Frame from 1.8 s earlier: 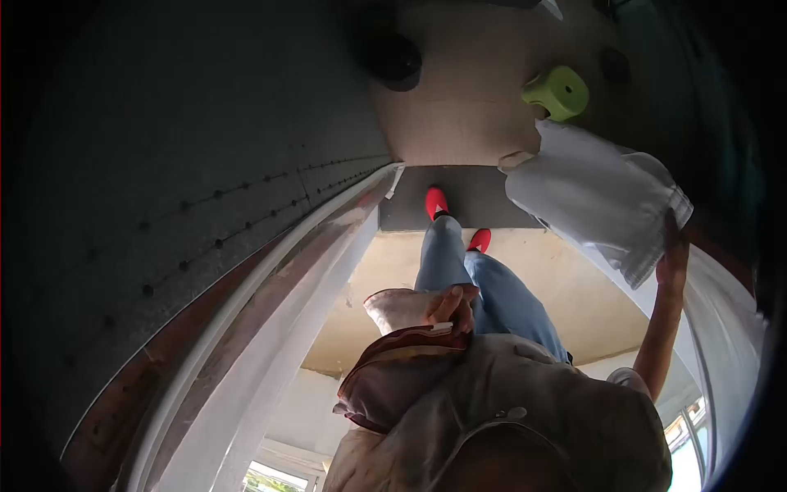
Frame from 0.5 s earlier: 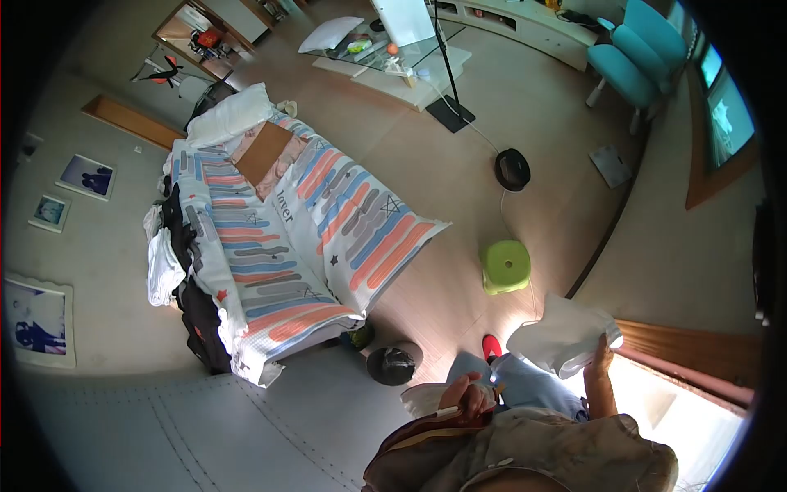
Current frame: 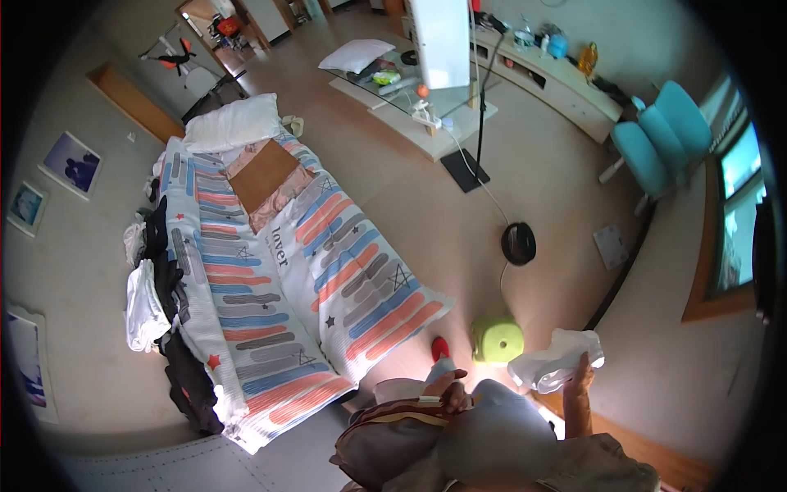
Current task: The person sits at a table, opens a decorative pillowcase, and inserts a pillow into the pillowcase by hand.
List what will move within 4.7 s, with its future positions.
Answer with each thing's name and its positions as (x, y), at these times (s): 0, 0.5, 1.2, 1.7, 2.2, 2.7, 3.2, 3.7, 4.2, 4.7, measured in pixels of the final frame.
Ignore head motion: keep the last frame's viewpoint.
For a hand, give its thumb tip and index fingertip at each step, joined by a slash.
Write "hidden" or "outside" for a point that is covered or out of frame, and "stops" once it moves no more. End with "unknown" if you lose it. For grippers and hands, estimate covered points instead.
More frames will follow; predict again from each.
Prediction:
red and gold decorative pillowcase with mauve lining: (391, 430) (401, 340) (410, 216) (316, 178) (258, 149) (301, 94) (308, 82) (318, 76) (337, 73) (330, 78)
white folded cloth: (556, 362) (501, 259) (453, 240) (382, 199) (212, 244) (255, 222) stops
left hand: (445, 376)/(468, 374) (442, 275)/(466, 276) (414, 179)/(431, 171) (342, 150)/(356, 142) (320, 127)/(332, 123) (291, 94)/(300, 92) (315, 81)/(321, 81) (327, 73)/(331, 76) (334, 71)/(337, 74) (326, 76)/(328, 80)
right hand: (584, 353)/(580, 349) (518, 231)/(515, 227) (459, 153)/(437, 148) (355, 87)/(346, 83) (362, 91)/(360, 94) (362, 75)/(363, 78) (363, 32)/(365, 30) (384, 5)/(386, 0) (396, 52)/(400, 53) (391, 111)/(400, 116)

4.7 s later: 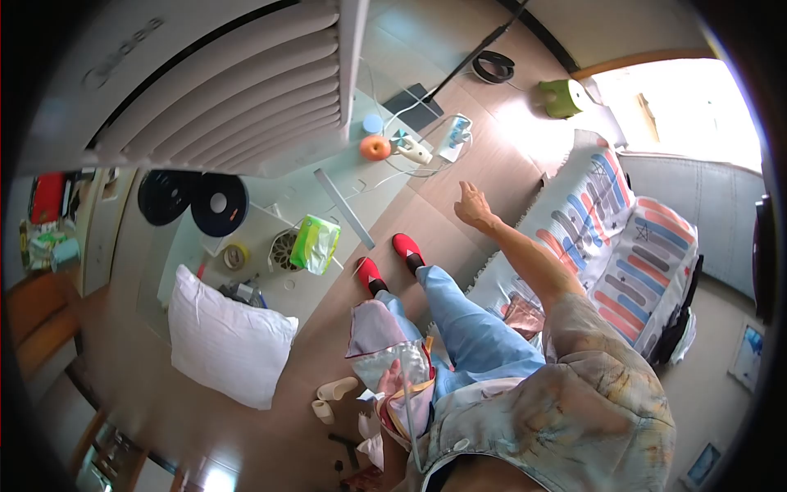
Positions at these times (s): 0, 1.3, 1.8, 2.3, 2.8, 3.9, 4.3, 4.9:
red and gold decorative pillowcase with mauve lining: (387, 363) (401, 341) (410, 331) (459, 288) (546, 198) (579, 155) (586, 145) (581, 134)
left hand: (386, 373)/(398, 361) (392, 357)/(405, 348) (407, 343)/(421, 335) (459, 286)/(471, 285) (542, 203)/(552, 208) unknown
right hand: (459, 200)/(458, 183) (455, 174)/(455, 150) (459, 176)/(456, 152) (500, 278)/(495, 278) (545, 233)/(539, 231) (575, 101)/(579, 101) (564, 96)/(576, 92) (577, 92)/(582, 86)

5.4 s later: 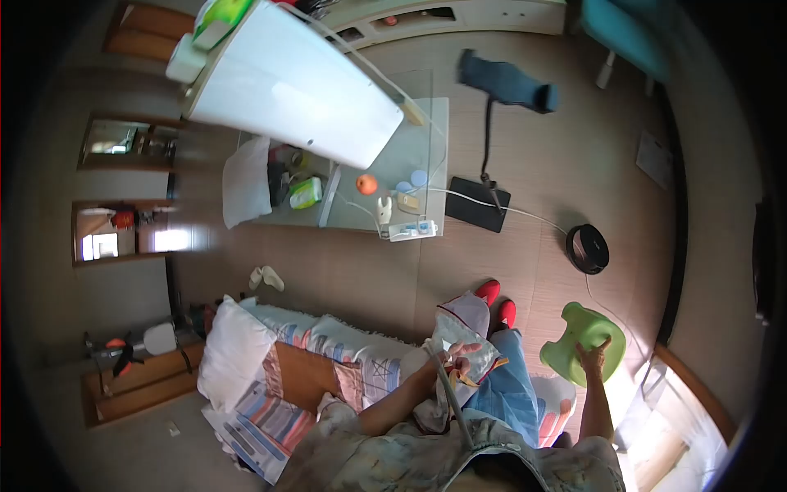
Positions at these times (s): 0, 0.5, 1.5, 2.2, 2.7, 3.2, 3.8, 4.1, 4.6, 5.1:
red and gold decorative pillowcase with mauve lining: (462, 344) (384, 370) (244, 304) (232, 266) (229, 257) (229, 248) (233, 248) (234, 248) (226, 251) (236, 252)
green plastic stool: (583, 346) (559, 327) (450, 305) (335, 283) (325, 291) (332, 293) (306, 268) stops
left hand: (460, 341)/(479, 348) (371, 379)/(393, 369) (235, 309)/(237, 303) (233, 275)/(238, 281) (230, 274)/(233, 269) (232, 265)/(234, 257) (230, 265)/(228, 265) (230, 270)/(227, 269) (214, 275)/(213, 278) (252, 265)/(247, 271)
right hand: (576, 344)/(611, 334) (542, 343)/(571, 303) (420, 330)/(433, 306) (306, 307)/(322, 295) (305, 312)/(305, 304) (307, 313)/(312, 305) (298, 281)/(301, 289) (257, 282)/(265, 290) (222, 292)/(225, 300) (267, 283)/(272, 287)

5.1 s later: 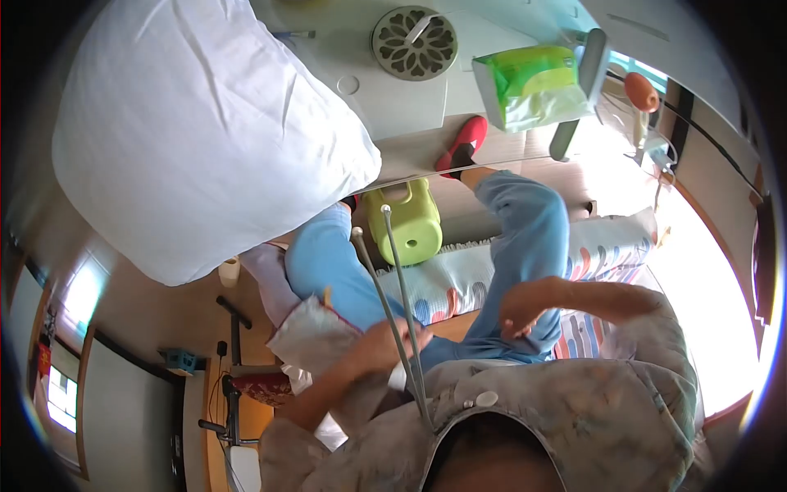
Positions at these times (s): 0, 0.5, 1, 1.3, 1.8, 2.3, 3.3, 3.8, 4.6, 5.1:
red and gold decorative pillowcase with mauve lining: (307, 335) (334, 295) (312, 238) (299, 240) (307, 273) (326, 282) (294, 235) (322, 258) (366, 250) (386, 273)
left hand: (429, 335)/(411, 350) (412, 222)/(403, 239) (404, 201)/(390, 217) (403, 200)/(391, 210) (403, 243)/(396, 239) (413, 247)/(406, 243) (404, 173)/(393, 172) (470, 258)/(458, 254) (478, 279)/(474, 277) (397, 287)/(367, 259)
right hand: (507, 334)/(522, 331) (480, 221)/(481, 216) (476, 190)/(473, 183) (442, 179)/(448, 170) (399, 248)/(388, 238) (391, 214)/(396, 205) (386, 190)/(391, 181) (402, 214)/(394, 206) (428, 212)/(411, 208) (412, 236)/(390, 236)

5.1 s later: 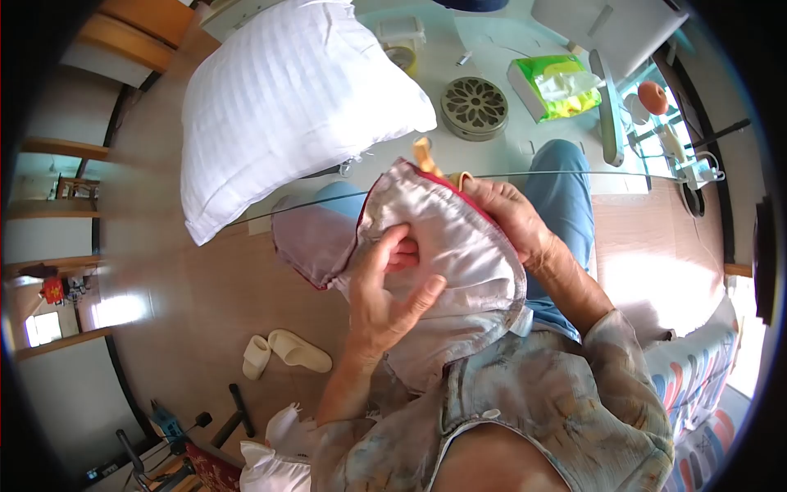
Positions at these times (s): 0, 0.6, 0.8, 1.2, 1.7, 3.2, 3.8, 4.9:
red and gold decorative pillowcase with mauve lining: (430, 258) (372, 277) (354, 294) (349, 287) (363, 296) (369, 281) (356, 288) (374, 268)
left hand: (443, 280)/(408, 233) (315, 265)/(305, 227) (279, 252)/(276, 235) (296, 246)/(286, 218) (315, 276)/(326, 259) (341, 248)/(340, 217) (346, 257)/(354, 245) (367, 279)/(373, 221)
right hand: (466, 186)/(441, 196) (395, 217)/(371, 203) (360, 260)/(331, 191) (358, 191)/(321, 153) (374, 196)/(334, 171) (372, 234)/(370, 206) (364, 246)/(360, 234) (400, 228)/(392, 194)

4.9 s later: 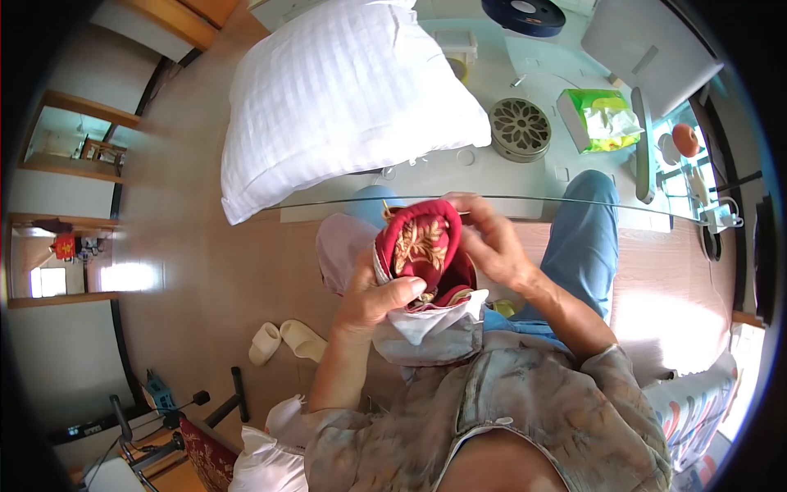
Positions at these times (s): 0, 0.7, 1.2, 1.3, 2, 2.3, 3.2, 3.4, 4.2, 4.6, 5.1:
red and gold decorative pillowcase with mauve lining: (421, 271) (429, 247) (371, 267) (360, 279) (468, 231) (468, 255) (434, 268) (440, 271) (420, 263) (425, 251) (398, 250)
left hand: (419, 280)/(428, 226) (361, 271)/(359, 253) (246, 277)/(241, 262) (220, 271)/(219, 251) (456, 274)/(495, 196) (363, 235)/(344, 172) (423, 264)/(419, 213) (430, 265)/(425, 224) (417, 281)/(429, 234) (465, 272)/(449, 231) (390, 297)/(373, 269)
right hand: (449, 236)/(443, 203) (496, 158)/(477, 160) (493, 195)/(469, 194) (487, 221)/(469, 214) (566, 229)/(540, 195) (549, 248)/(536, 211) (489, 255)/(466, 238) (497, 259)/(470, 243) (463, 218)/(452, 180) (472, 223)/(470, 205) (426, 200)/(427, 187)

